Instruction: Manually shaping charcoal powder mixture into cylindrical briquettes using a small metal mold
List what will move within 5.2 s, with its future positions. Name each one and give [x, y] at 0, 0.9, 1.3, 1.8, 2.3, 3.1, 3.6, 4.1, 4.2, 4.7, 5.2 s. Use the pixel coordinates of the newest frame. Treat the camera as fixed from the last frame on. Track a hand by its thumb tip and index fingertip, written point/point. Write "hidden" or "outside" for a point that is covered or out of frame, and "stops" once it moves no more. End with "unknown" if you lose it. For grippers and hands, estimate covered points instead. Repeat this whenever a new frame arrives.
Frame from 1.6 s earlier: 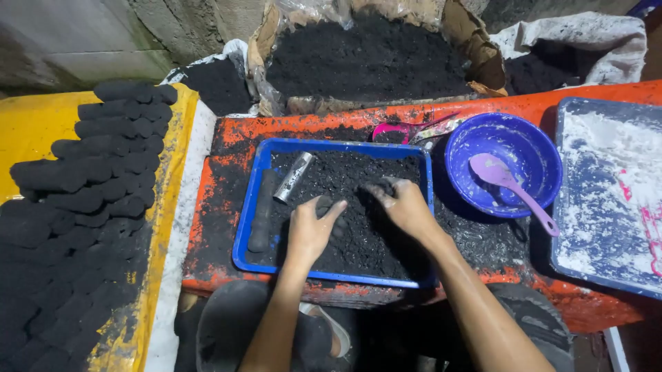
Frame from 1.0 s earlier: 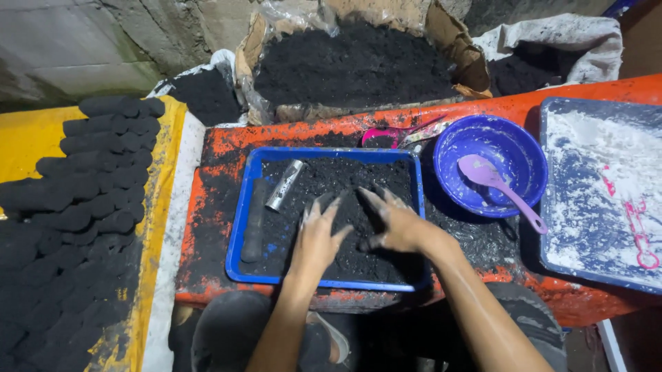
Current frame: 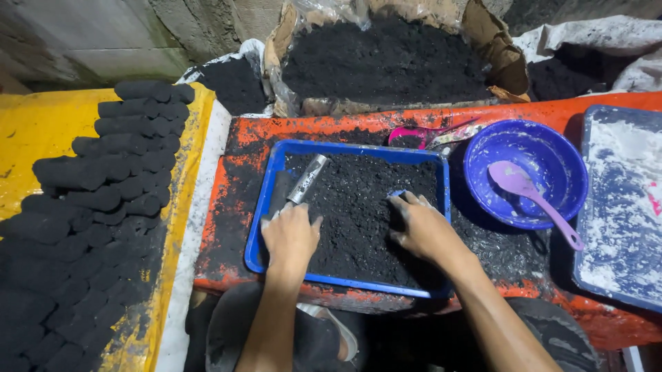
black charcoal powder mixture: [357, 217] [364, 215] [370, 216] [373, 219] [382, 218] [378, 214] [370, 219] stops
left hand: [322, 221]/[307, 211] [333, 212]/[325, 202] [355, 202]/[341, 191] [361, 226]/[363, 199] [378, 227]/[371, 195] [372, 247]/[375, 232] [355, 200]/[347, 196] [363, 198]/[359, 206] [365, 199]/[361, 207] [339, 191]/[334, 184] [371, 236]/[346, 184]
right hand: [396, 237]/[392, 198] [400, 238]/[393, 197] [396, 217]/[393, 198] [401, 206]/[403, 189] [408, 214]/[409, 181] [397, 212]/[398, 183] [398, 211]/[397, 184] [370, 214]/[367, 195] [372, 215]/[371, 196] [409, 189]/[407, 180] [400, 205]/[398, 184]

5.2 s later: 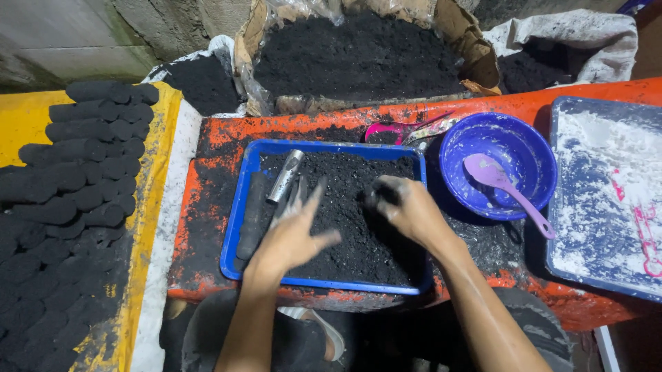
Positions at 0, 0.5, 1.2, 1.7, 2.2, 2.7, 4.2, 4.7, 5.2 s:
left hand: [347, 237]/[320, 184] [329, 252]/[323, 199] [307, 218]/[299, 208] [328, 200]/[314, 189] [337, 217]/[321, 186] [323, 221]/[324, 195] [327, 195]/[315, 183] [337, 202]/[318, 190] [330, 193]/[316, 192]
right hand: [376, 203]/[374, 182] [367, 222]/[362, 183] [366, 215]/[367, 183] [368, 211]/[360, 181] [372, 204]/[373, 181] [373, 212]/[373, 186] [371, 199]/[367, 180] [370, 242]/[371, 196] [363, 233]/[359, 189]

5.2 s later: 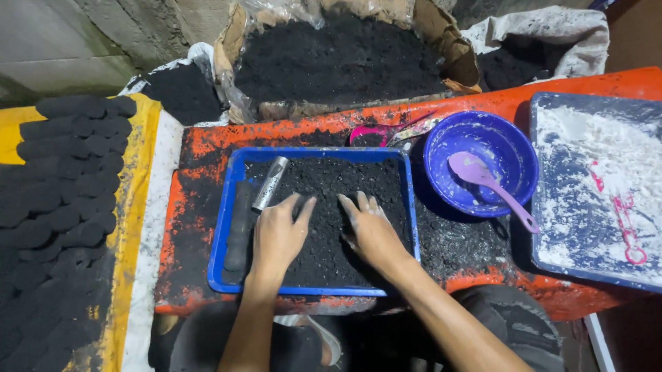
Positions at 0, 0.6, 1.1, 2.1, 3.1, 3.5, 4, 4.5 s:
left hand: [312, 201]/[299, 200] [317, 211]/[301, 185] [315, 209]/[304, 190] [334, 278]/[298, 211] [310, 216]/[288, 198] [317, 221]/[310, 205] [313, 205]/[297, 199] [319, 230]/[310, 203]
right hand: [349, 239]/[343, 194] [369, 231]/[360, 200] [362, 203]/[364, 191] [381, 248]/[359, 196] [382, 227]/[373, 198] [379, 223]/[374, 200] [353, 215]/[347, 187] [363, 224]/[353, 191]

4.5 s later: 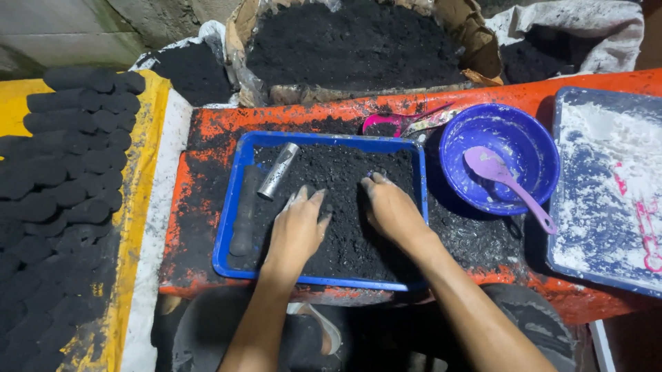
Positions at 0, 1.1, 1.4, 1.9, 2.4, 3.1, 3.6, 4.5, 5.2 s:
left hand: [330, 217]/[322, 189] [325, 199]/[315, 191] [325, 191]/[314, 193] [319, 193]/[316, 188] [317, 182]/[311, 219] [316, 203]/[301, 182] [304, 236]/[302, 202] [313, 212]/[305, 197] [312, 195]/[306, 186]
right hand: [374, 214]/[366, 180] [388, 209]/[373, 184] [371, 201]/[370, 190] [361, 205]/[357, 187] [360, 195]/[360, 181] [371, 187]/[370, 179] [379, 201]/[378, 176] [362, 212]/[357, 190] [360, 226]/[353, 191]

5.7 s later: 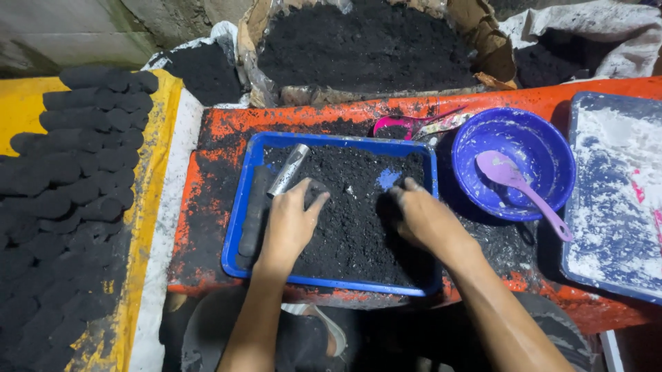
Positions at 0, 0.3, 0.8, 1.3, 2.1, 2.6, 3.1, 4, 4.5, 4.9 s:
left hand: [326, 195]/[310, 186] [329, 194]/[311, 188] [327, 197]/[313, 188] [353, 217]/[342, 191] [327, 216]/[314, 193] [325, 199]/[310, 182] [326, 203]/[323, 192] [321, 179]/[307, 177] [330, 197]/[313, 177] [318, 223]/[314, 196]
right hand: [404, 228]/[396, 193] [409, 210]/[400, 195] [374, 200]/[373, 185] [360, 192]/[358, 180] [374, 213]/[369, 188] [369, 187]/[374, 167] [363, 193]/[357, 177] [368, 189]/[366, 180] [362, 226]/[352, 193] [372, 202]/[372, 188]

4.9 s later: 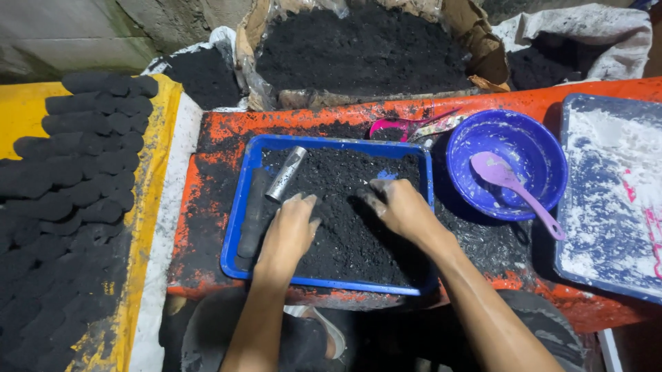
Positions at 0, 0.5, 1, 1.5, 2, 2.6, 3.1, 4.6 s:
left hand: [316, 224]/[313, 197] [324, 194]/[312, 201] [323, 193]/[312, 192] [325, 193]/[310, 181] [326, 200]/[313, 183] [339, 226]/[341, 195] [329, 236]/[320, 192] [332, 194]/[329, 202]
right hand: [369, 202]/[369, 189] [369, 206]/[366, 193] [347, 255]/[339, 252] [364, 210]/[360, 191] [378, 193]/[377, 175] [363, 224]/[361, 196] [371, 239]/[362, 186] [355, 214]/[355, 199]

